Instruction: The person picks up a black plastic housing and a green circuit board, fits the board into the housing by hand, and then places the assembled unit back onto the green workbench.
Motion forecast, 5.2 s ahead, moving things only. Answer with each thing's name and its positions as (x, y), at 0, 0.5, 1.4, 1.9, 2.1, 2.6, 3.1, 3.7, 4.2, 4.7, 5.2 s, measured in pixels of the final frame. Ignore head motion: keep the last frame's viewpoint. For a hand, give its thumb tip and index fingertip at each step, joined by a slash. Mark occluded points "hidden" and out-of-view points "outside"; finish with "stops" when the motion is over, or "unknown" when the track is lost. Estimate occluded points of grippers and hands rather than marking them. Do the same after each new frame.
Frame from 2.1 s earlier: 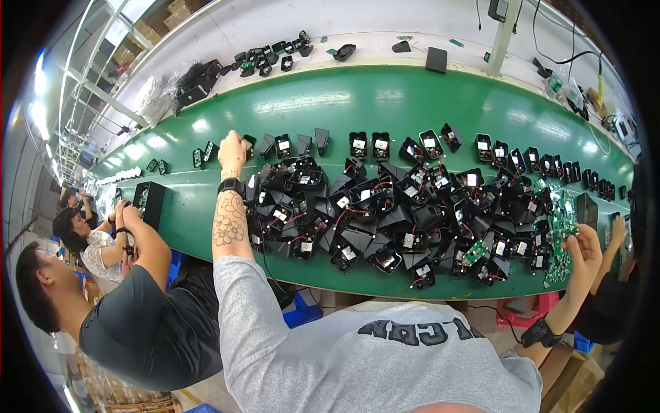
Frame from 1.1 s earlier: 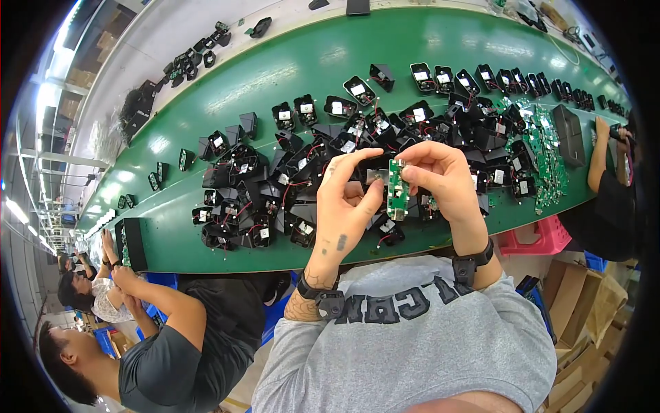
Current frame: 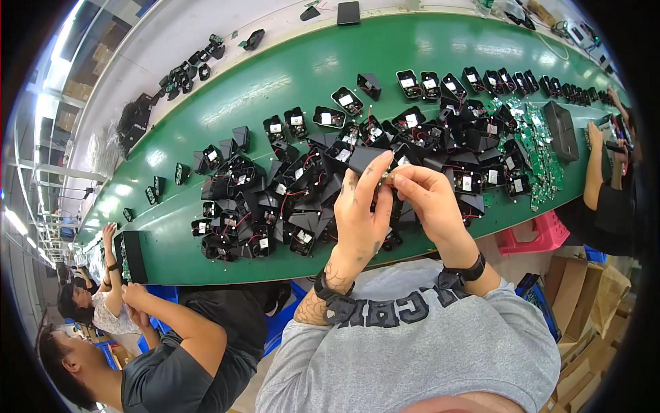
black plastic housing: (368, 162) (374, 163) (373, 173) (381, 171) (381, 171) (384, 177) (393, 177) (399, 182) (406, 184) stops
green circuit board: (388, 176) (397, 174) (389, 171) (384, 170) (385, 169) (391, 183) (395, 178) (399, 182) (406, 184) stops
left hand: (384, 181)/(378, 153) (386, 186)/(391, 159) (390, 192)/(393, 168) (393, 187)/(377, 150) (395, 189)/(375, 146) (382, 186)/(380, 151) (403, 198)/(385, 154) (408, 201)/(395, 158) (416, 203)/(393, 152) (428, 208)/(406, 157) (424, 205)/(399, 158)
right hand: (397, 180)/(389, 178) (400, 178)/(394, 182) (398, 185)/(391, 183) (398, 180)/(398, 166) (399, 177)/(398, 164) (403, 183)/(402, 178) (406, 182)/(411, 169) (406, 184)/(397, 155) (411, 182)/(403, 155) (417, 182)/(405, 154) (420, 200)/(412, 153)

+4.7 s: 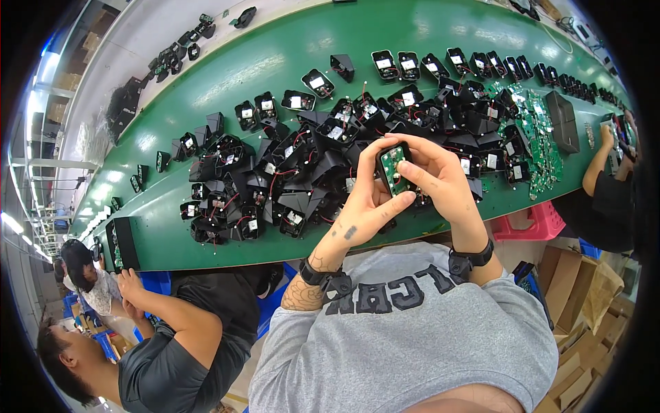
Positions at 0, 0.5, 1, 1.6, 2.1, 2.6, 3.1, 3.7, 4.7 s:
black plastic housing: (395, 170) (393, 167) (392, 171) (390, 164) (403, 173) (347, 203) (149, 154) (166, 158) hidden
green circuit board: (395, 170) (393, 167) (394, 171) (391, 164) (403, 173) (348, 203) (148, 154) (165, 156) hidden
black plastic housing: (177, 150) (177, 150) (177, 150) (177, 150) (177, 150) (177, 150) (177, 150) (177, 150) (155, 142)
left hand: (412, 196)/(391, 140) (408, 193)/(385, 141) (394, 194)/(379, 141) (398, 188)/(378, 137) (401, 202)/(395, 155) (391, 206)/(407, 166) (154, 152)/(143, 146) (169, 158)/(160, 150) (153, 144)/(156, 135)
right hand: (402, 168)/(391, 137) (404, 187)/(396, 137) (413, 197)/(398, 172) (410, 185)/(394, 138) (399, 184)/(386, 148) (401, 191)/(390, 150) (567, 156)/(561, 141) (579, 183)/(574, 172) (538, 139)/(541, 138)

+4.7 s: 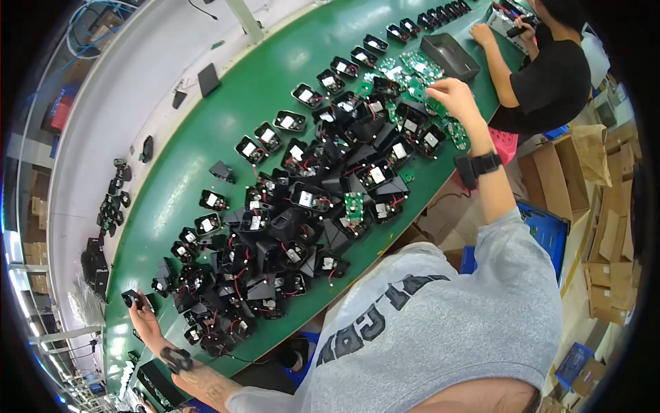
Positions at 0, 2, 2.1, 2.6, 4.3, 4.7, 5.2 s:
black plastic housing: (133, 300) (295, 238) (295, 238) (316, 229) (283, 235) (284, 240) (287, 244)
green circuit board: hidden (336, 217) (336, 218) (337, 229) (305, 220) stops
left hand: (132, 303)/(131, 294) (329, 252)/(288, 220) (330, 252)/(289, 221) (340, 237)/(311, 202) (317, 226)/(282, 212) (315, 222)/(285, 220) (315, 223)/(288, 226)
right hand: (430, 92)/(434, 87) (358, 224)/(335, 208) (356, 223)/(335, 207) (331, 226)/(328, 217) (320, 219)/(321, 215) (318, 220)/(326, 220) (313, 222)/(322, 226)

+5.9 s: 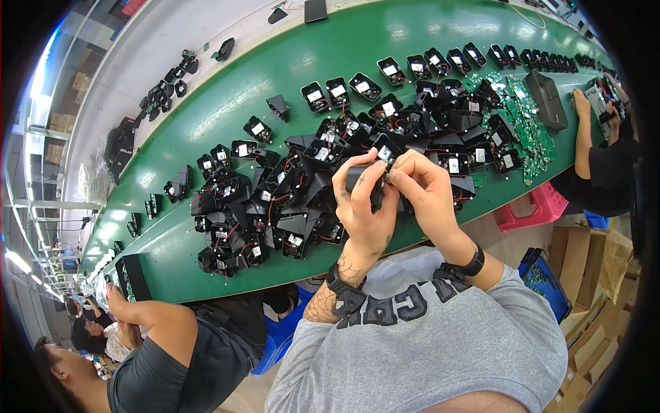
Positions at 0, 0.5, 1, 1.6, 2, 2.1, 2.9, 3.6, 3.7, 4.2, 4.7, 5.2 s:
black plastic housing: (363, 183) (365, 181) (365, 183) (363, 185) (367, 177) (363, 172) (366, 171) (380, 181) (379, 181) (164, 168) (183, 179) (184, 180)
green circuit board: (388, 170) (389, 171) (390, 167) (382, 175) (378, 170) (370, 169) (371, 175) (380, 180) (378, 180) (162, 167) (181, 179) (182, 179)
left hand: (392, 180)/(378, 164) (389, 178)/(380, 161) (389, 178)/(380, 161) (385, 179)/(378, 164) (385, 179)/(366, 154) (384, 180)/(356, 148) (371, 185)/(363, 149) (387, 190)/(382, 154) (384, 190)/(381, 159) (191, 168)/(174, 154) (186, 174)/(182, 170) (173, 196)/(168, 196)
right hand: (393, 177)/(397, 185) (392, 174)/(387, 177) (391, 173)/(388, 177) (391, 175)/(384, 177) (389, 174)/(386, 169) (393, 170)/(389, 159) (386, 177)/(390, 169) (384, 184)/(375, 153) (382, 184)/(371, 153) (500, 118)/(494, 98) (561, 139)/(557, 128) (575, 143)/(570, 133)

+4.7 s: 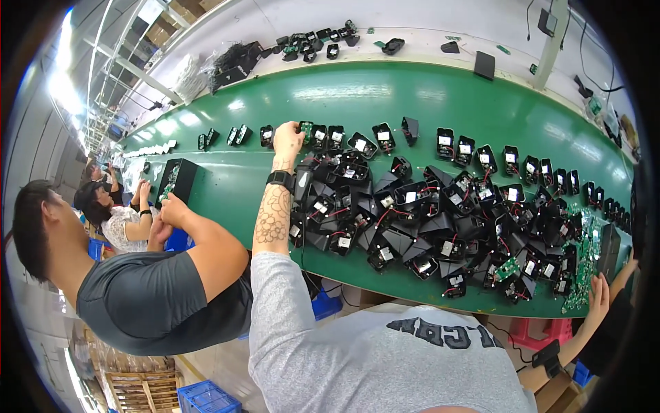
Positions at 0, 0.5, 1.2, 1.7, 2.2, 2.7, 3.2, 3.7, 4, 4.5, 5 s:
black plastic housing: (266, 135) (269, 134) (363, 182) (498, 217) (517, 239) (519, 231) (511, 220) (514, 224) (516, 227) (516, 233) (505, 240)
green circuit board: hidden hidden hidden (603, 242) (541, 250) (528, 242) (525, 235) (527, 238) (528, 240) (522, 240) (516, 239)
left hand: (298, 128)/(295, 122) (265, 139)/(259, 136) (363, 185)/(359, 152) (502, 234)/(500, 189) (510, 253)/(523, 214) (516, 257)/(521, 203) (513, 256)/(521, 210) (513, 249)/(528, 223) (512, 247)/(530, 225) (507, 249)/(532, 234) (505, 256)/(514, 218)
right hand: (602, 286)/(603, 275) (608, 294)/(608, 285) (582, 249)/(586, 253) (601, 241)/(599, 239) (543, 251)/(537, 240) (525, 249)/(527, 235) (525, 252)/(528, 242) (520, 247)/(518, 243) (520, 247)/(515, 245) (517, 246)/(508, 248) (513, 244)/(513, 240)

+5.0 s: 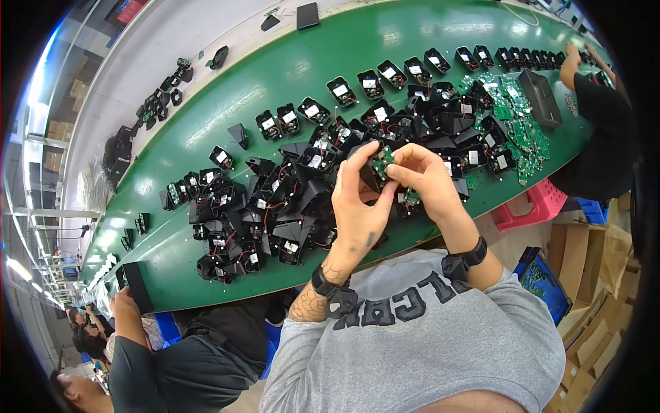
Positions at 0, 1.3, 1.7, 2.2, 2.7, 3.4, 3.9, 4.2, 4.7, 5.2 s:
black plastic housing: (375, 170) (386, 174) (388, 178) (380, 167) (145, 227) (155, 217) stops
green circuit board: (384, 163) (386, 174) (387, 177) (377, 165) (142, 226) (153, 216) stops
black plastic housing: (166, 200) (166, 200) (166, 200) (166, 200) (166, 200) (171, 198) (145, 202) (291, 197) (344, 163) (372, 177)
green circuit board: hidden hidden hidden hidden hidden hidden hidden hidden (520, 108) (396, 155)
left hand: (393, 183)/(372, 144) (393, 192)/(376, 151) (387, 192)/(373, 149) (371, 185)/(364, 147) (152, 218)/(140, 218) (176, 199)/(167, 198) (146, 205)/(141, 189) (290, 208)/(273, 173) (370, 177)/(323, 143) (399, 185)/(370, 152)
right hand: (393, 167)/(393, 162) (393, 175)/(384, 146) (390, 179)/(382, 151) (377, 171)/(370, 145) (568, 153)/(562, 138) (562, 148)/(557, 140) (537, 140)/(537, 137) (512, 118)/(514, 109) (522, 108)/(524, 102) (420, 172)/(408, 149)

